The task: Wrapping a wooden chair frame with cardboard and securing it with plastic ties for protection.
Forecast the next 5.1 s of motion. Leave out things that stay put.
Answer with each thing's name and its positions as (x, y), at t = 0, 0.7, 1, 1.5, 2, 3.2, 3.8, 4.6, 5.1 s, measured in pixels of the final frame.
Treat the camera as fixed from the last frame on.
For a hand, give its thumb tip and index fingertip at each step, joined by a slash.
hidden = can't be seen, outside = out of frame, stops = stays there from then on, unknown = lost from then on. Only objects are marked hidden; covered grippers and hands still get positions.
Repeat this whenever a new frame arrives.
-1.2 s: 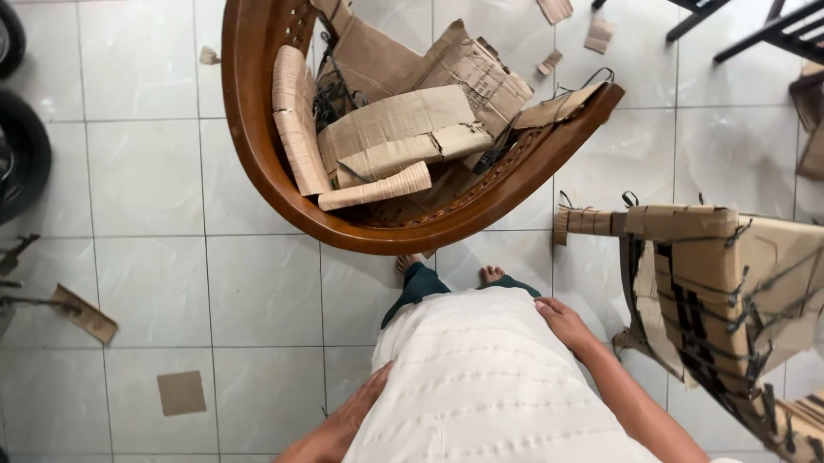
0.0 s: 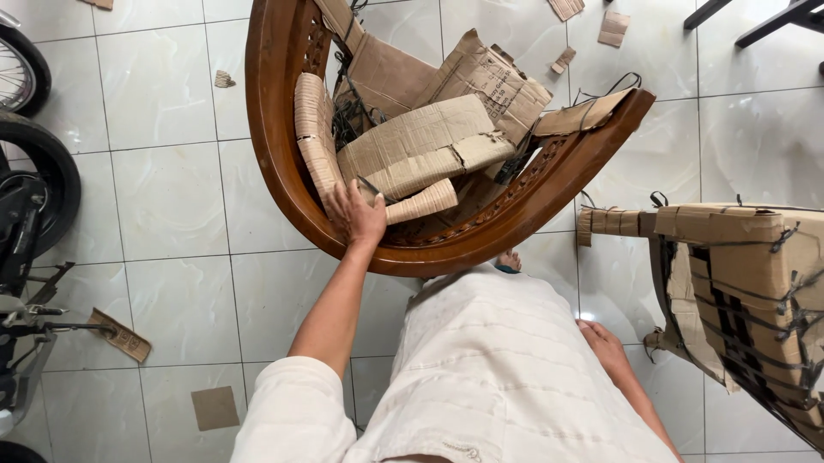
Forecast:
curved ribbed brown cardboard wrap: (322, 165) (339, 159) (328, 150) (292, 156) (297, 160) (295, 141) (298, 137) (291, 130) (285, 128)
folded tan cardboard sheet: (422, 145) (422, 145) (422, 145) (422, 145) (422, 145) (422, 145) (422, 145) (410, 124) (439, 52)
left hand: (381, 199)/(353, 180) (355, 195)/(350, 196) (332, 181)/(333, 192) (250, 169)/(254, 178) (254, 144)/(250, 154) (304, 186)/(251, 160) (300, 184)/(252, 159) (302, 179)/(252, 155) (305, 175)/(255, 155)
right hand: (580, 322)/(575, 321) (589, 328)/(583, 328) (587, 327)/(581, 327) (578, 322)/(574, 321) (579, 320)/(567, 320) (599, 250)/(592, 240) (491, 167)/(500, 166) (473, 134)/(479, 135) (501, 41)/(500, 35)

